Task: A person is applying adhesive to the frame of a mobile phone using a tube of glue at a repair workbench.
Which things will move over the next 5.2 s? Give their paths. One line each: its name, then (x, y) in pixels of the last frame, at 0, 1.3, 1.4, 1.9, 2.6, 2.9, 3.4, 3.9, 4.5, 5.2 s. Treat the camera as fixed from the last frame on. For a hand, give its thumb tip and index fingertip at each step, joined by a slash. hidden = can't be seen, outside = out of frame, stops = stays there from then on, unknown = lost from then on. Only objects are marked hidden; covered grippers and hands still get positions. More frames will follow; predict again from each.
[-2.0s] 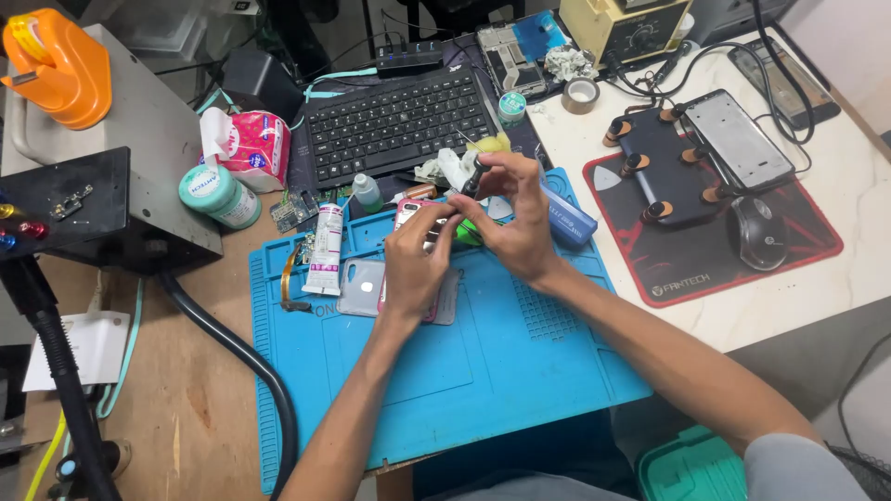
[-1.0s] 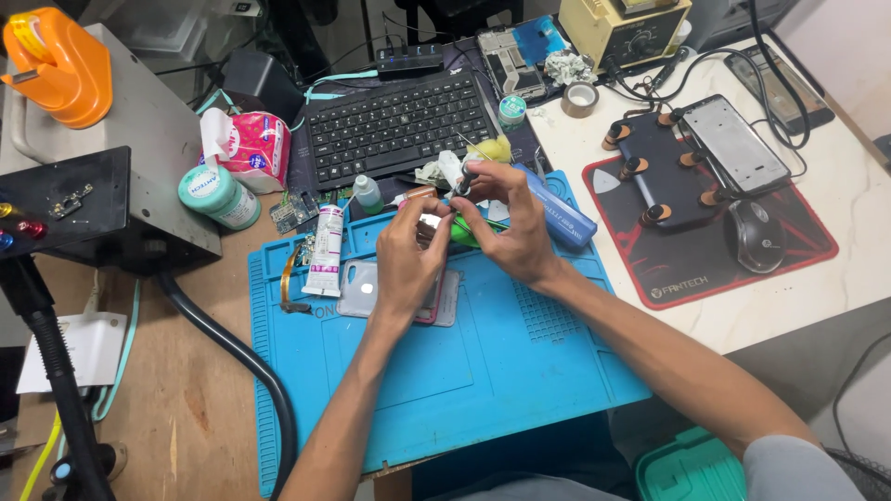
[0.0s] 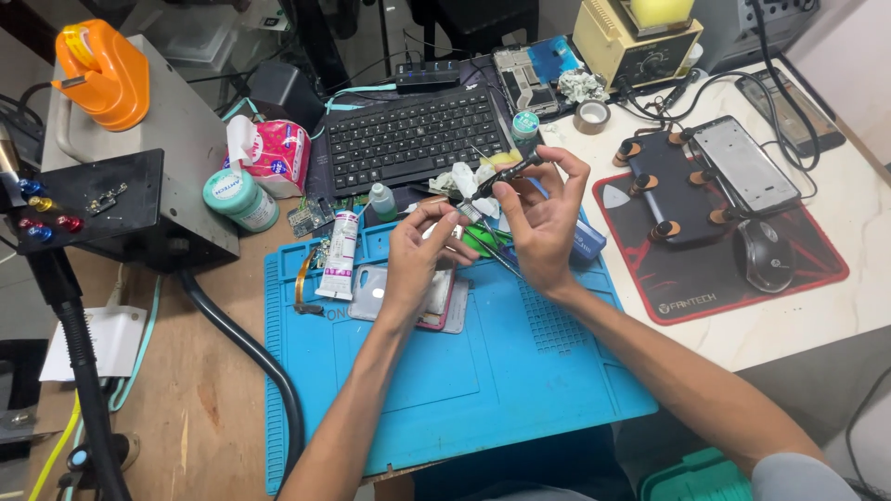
pink phone frame: (440, 283) (440, 283) (440, 283) (440, 283) (430, 271) (429, 268) (431, 265) (440, 239) stops
black precision screwdriver: (501, 177) (501, 182) (500, 181) (494, 187) (498, 178) (502, 176) (509, 172) (536, 157) (530, 161) (528, 163)
grey phone back cover: (386, 295) (386, 295) (386, 295) (386, 295) (386, 295) (386, 295) (386, 295) (475, 277) (465, 314) (465, 314)
left hand: (458, 214)/(459, 214) (455, 212)/(460, 214) (453, 211)/(458, 213) (422, 207)/(418, 211) (431, 240)/(406, 215) (436, 239)/(414, 216) (438, 233)/(421, 219) (423, 204)/(427, 200) (415, 195)/(412, 190) (435, 207)/(417, 188)
right hand: (503, 186)/(545, 150) (501, 189)/(545, 157) (495, 190)/(537, 157) (494, 193)/(535, 160) (503, 179)/(545, 143) (508, 177)/(551, 141) (516, 170)/(560, 138) (539, 160)/(592, 130) (535, 165)/(585, 134) (532, 167)/(581, 136)

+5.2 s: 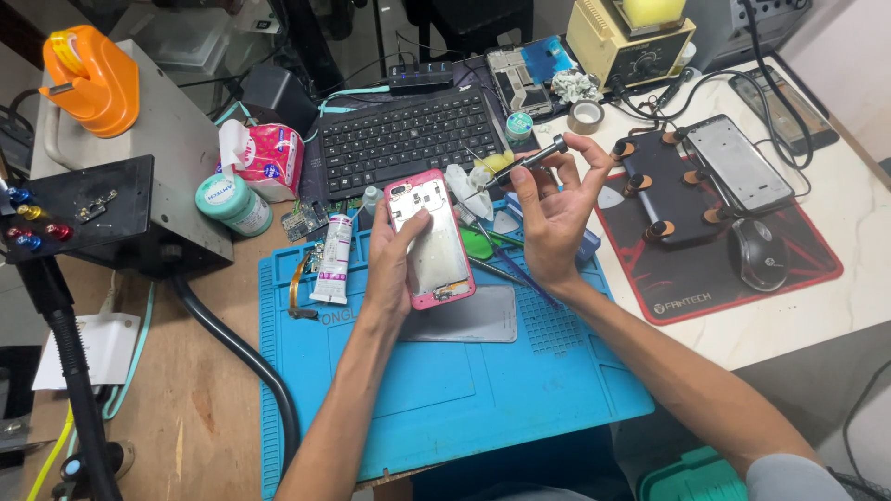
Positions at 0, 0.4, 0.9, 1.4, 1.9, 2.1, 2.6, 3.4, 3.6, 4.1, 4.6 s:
left hand: (427, 211)/(409, 191) (427, 212)/(412, 192) (429, 211)/(415, 192) (433, 211)/(418, 195) (437, 213)/(420, 195) (439, 213)/(422, 191) (437, 216)/(418, 195) (444, 222)/(421, 194) (447, 221)/(420, 188) (440, 216)/(430, 192) (428, 212)/(422, 191)

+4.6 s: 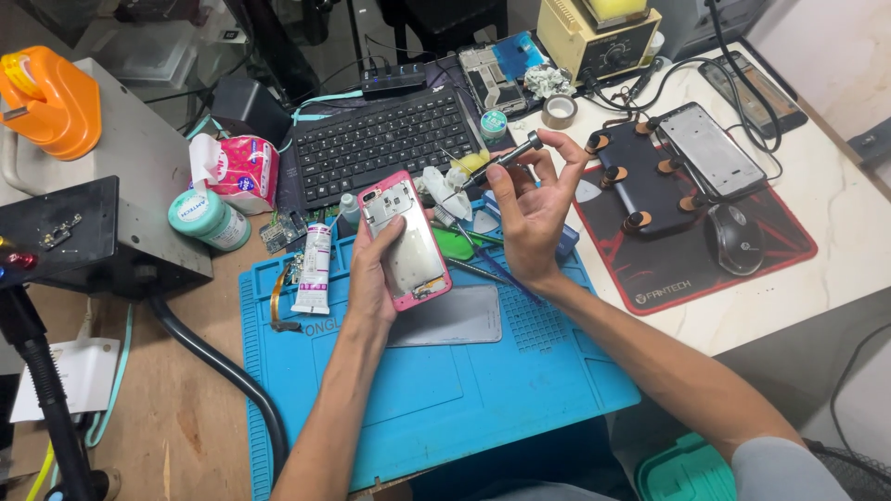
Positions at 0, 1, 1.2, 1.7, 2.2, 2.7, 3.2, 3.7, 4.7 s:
pink phone frame: (405, 241) (440, 255) (446, 259) (448, 261) (451, 262) (449, 262) (449, 263) (450, 264) (455, 267)
black precision screwdriver: (496, 164) (487, 177) (478, 188) (469, 193) stops
left hand: (403, 217)/(398, 196) (452, 238)/(433, 200) (462, 242)/(443, 197) (462, 242)/(446, 201) (461, 243)/(445, 198) (464, 243)/(446, 198) (465, 244)/(448, 199) (464, 244)/(449, 203) (471, 247)/(455, 203)
right hand: (496, 167)/(546, 135) (485, 187)/(533, 159) (473, 198)/(518, 175) (466, 205)/(498, 183) (459, 205)/(490, 188) (465, 203)/(500, 185) (463, 204)/(498, 186) (469, 201)/(488, 187) (467, 205)/(484, 195)

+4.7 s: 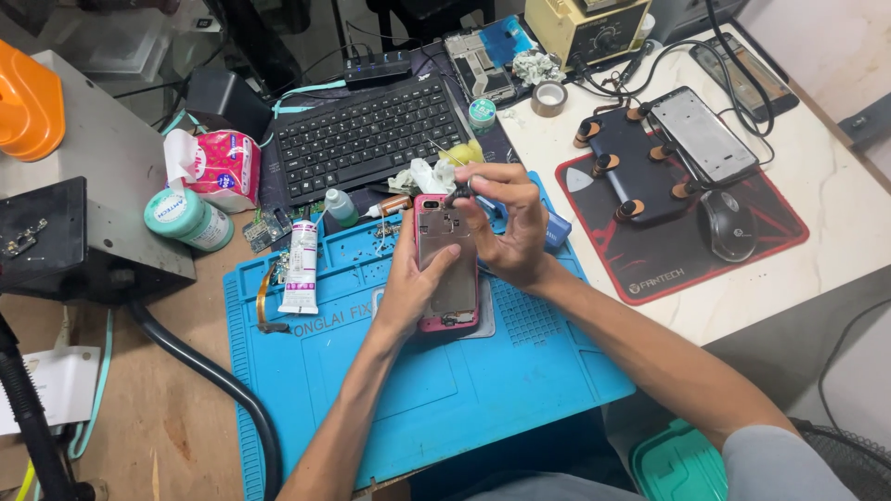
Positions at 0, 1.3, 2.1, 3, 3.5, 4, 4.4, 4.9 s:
pink phone frame: (447, 262) (327, 221) (330, 220) (311, 222) (306, 221) (328, 221) (392, 236) (383, 235)
black precision screwdriver: (461, 193) hidden hidden (420, 266) stops
grey phone back cover: (462, 334) (462, 334) (422, 324) (426, 327) (426, 310) (439, 307) stops
left hand: (462, 241)/(445, 196) (323, 207)/(288, 176) (325, 208)/(293, 176) (305, 209)/(271, 180) (300, 205)/(265, 176) (326, 205)/(302, 178) (399, 225)/(375, 184) (390, 217)/(376, 186)
right hand: (457, 198)/(475, 188) (415, 263)/(398, 259) (399, 325)/(401, 275) (414, 356)/(401, 302) (411, 283)/(401, 287) (431, 196)/(423, 192) (454, 163)/(449, 158) (448, 169)/(441, 163)

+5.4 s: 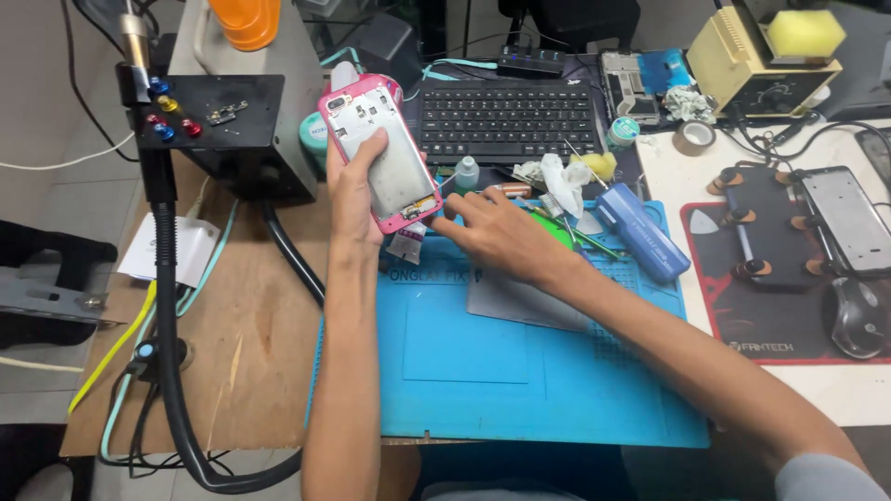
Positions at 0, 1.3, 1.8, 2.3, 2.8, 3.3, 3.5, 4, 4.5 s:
pink phone frame: (380, 154) (510, 201) (539, 225) (540, 229) (541, 227) (535, 226) (538, 217) (534, 226) (492, 188)
white and purple glue tube: (409, 239) (640, 169) (608, 176) (604, 175) (610, 179) (610, 179) (628, 172) (582, 183) (580, 171)
left hand: (397, 130)/(363, 100) (521, 162)/(537, 161) (549, 178)/(554, 196) (545, 180)/(545, 209) (550, 170)/(561, 187) (549, 180)/(548, 213) (557, 168)/(558, 220) (555, 177)/(555, 209) (495, 169)/(437, 111)
right hand: (456, 221)/(444, 225) (634, 168)/(637, 141) (608, 165)/(581, 163) (612, 163)/(583, 167) (610, 167)/(582, 168) (611, 166)/(585, 167) (638, 157)/(607, 159) (546, 204)/(570, 176) (555, 195)/(568, 157)

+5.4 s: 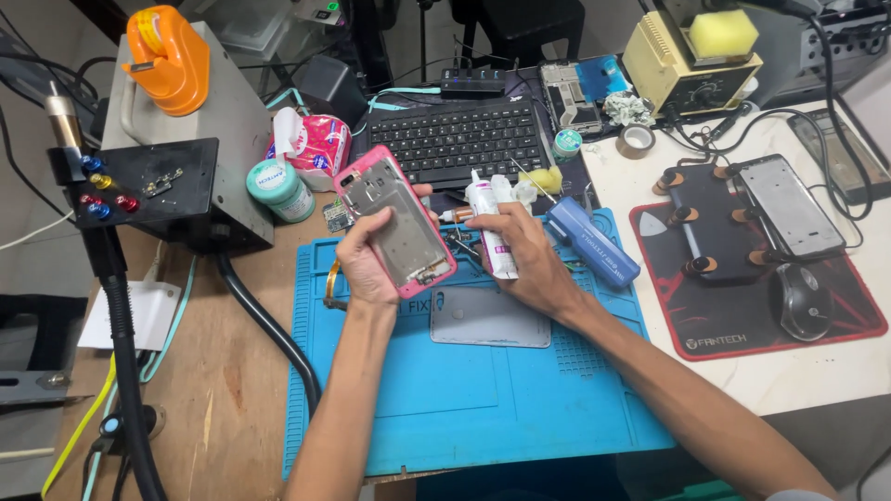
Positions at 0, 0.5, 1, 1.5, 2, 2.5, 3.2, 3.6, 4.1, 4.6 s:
pink phone frame: (397, 223) (377, 217) (418, 235) (469, 259) (483, 267) (482, 266) (480, 265) (483, 266) (490, 271) (495, 274)
white and purple glue tube: (491, 230) (470, 257) (557, 199) (593, 199) (594, 221) (582, 238) (576, 239) (583, 236) (575, 242) (571, 242)
left hand: (387, 214)/(412, 183) (363, 205)/(373, 173) (370, 194)/(443, 192) (435, 210)/(501, 232) (462, 222)/(503, 217) (461, 221)/(497, 207) (455, 215)/(497, 207) (456, 221)/(500, 208) (466, 221)/(516, 208) (469, 224)/(521, 218)
right hand: (481, 251)/(471, 224) (450, 281)/(442, 252) (548, 187)/(543, 171) (597, 187)/(571, 178) (605, 210)/(572, 191) (592, 232)/(564, 212) (582, 233)/(556, 214) (598, 228)/(567, 211) (587, 233)/(563, 221) (581, 229)/(557, 222)

